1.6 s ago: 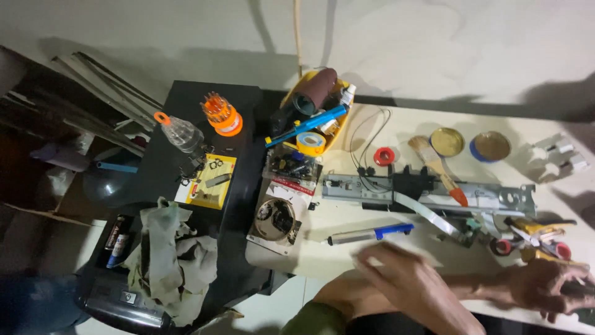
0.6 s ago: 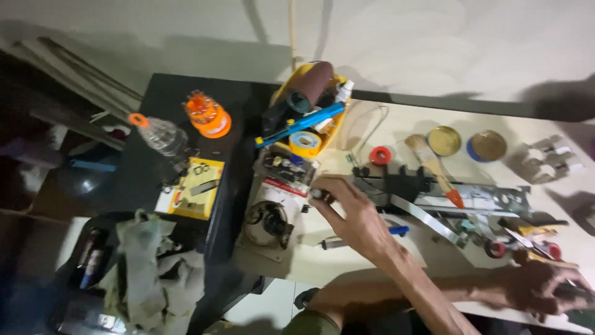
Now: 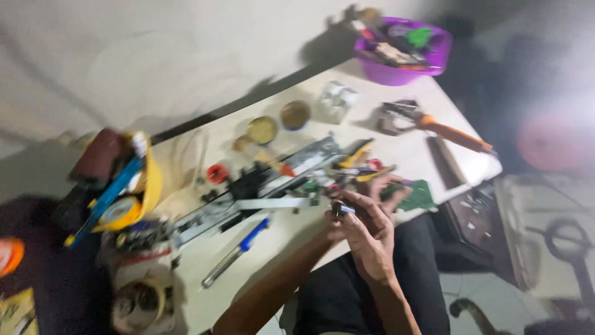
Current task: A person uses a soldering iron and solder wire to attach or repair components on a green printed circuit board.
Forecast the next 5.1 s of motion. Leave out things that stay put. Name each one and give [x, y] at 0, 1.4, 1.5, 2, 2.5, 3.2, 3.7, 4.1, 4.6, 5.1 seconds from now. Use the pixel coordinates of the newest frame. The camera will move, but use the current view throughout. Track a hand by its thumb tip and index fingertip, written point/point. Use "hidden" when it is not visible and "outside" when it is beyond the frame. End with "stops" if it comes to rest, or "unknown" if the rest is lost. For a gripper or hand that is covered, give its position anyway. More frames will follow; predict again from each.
green printed circuit board: [412, 195] [405, 169] [405, 169] [395, 167] [380, 166] [370, 168] [360, 167] [369, 169] [380, 168] [381, 167]
small black cylindrical capacitor: [343, 209] [457, 192] [457, 193] [458, 195] [447, 201] [417, 173] [415, 171] [414, 170] [423, 170] [421, 171]
left hand: [405, 195]/[404, 182] [394, 163]/[394, 158] [394, 163]/[394, 159] [386, 158]/[392, 153] [380, 164]/[398, 167] [351, 156]/[390, 168] [342, 154]/[377, 164] [345, 155]/[383, 182] [365, 152]/[389, 158] [368, 154]/[388, 161]
right hand: [349, 218]/[345, 195] [464, 199]/[460, 189] [464, 200]/[460, 190] [466, 202]/[463, 189] [444, 207]/[450, 191] [417, 177]/[420, 166] [412, 176]/[419, 164] [414, 175]/[418, 165] [423, 175]/[427, 167] [420, 176]/[425, 167]

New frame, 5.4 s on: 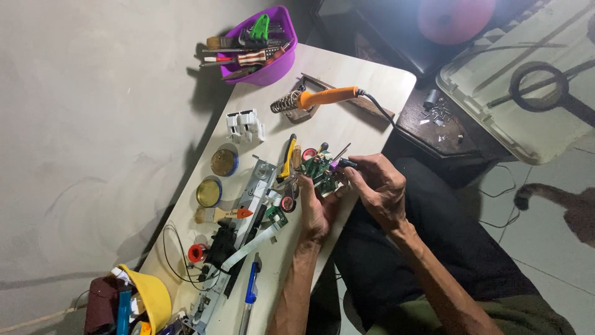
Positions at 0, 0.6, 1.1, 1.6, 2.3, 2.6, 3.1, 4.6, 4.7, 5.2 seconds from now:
green printed circuit board: [320, 173] [322, 173] [323, 175] [329, 175] [338, 174] [335, 175] [330, 177] [321, 175] [321, 175] [328, 176]
left hand: [297, 169]/[325, 163] [299, 170]/[325, 161] [301, 173]/[328, 163] [315, 172]/[325, 162] [333, 182]/[331, 169] [325, 181]/[333, 171] [318, 177]/[322, 167] [304, 170]/[323, 171] [304, 170]/[323, 172] [319, 174]/[314, 165]

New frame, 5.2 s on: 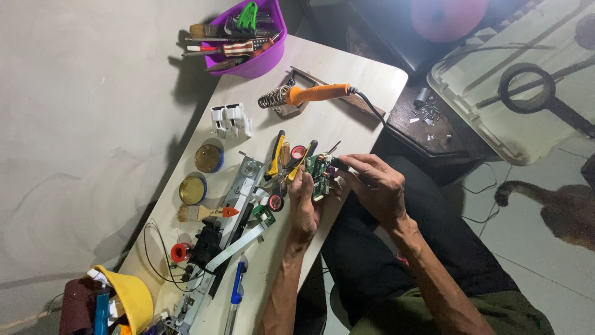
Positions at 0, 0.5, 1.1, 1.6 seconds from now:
left hand: [309, 173]/[304, 163] [312, 171]/[316, 166] [291, 167]/[317, 164] [295, 169]/[319, 165]

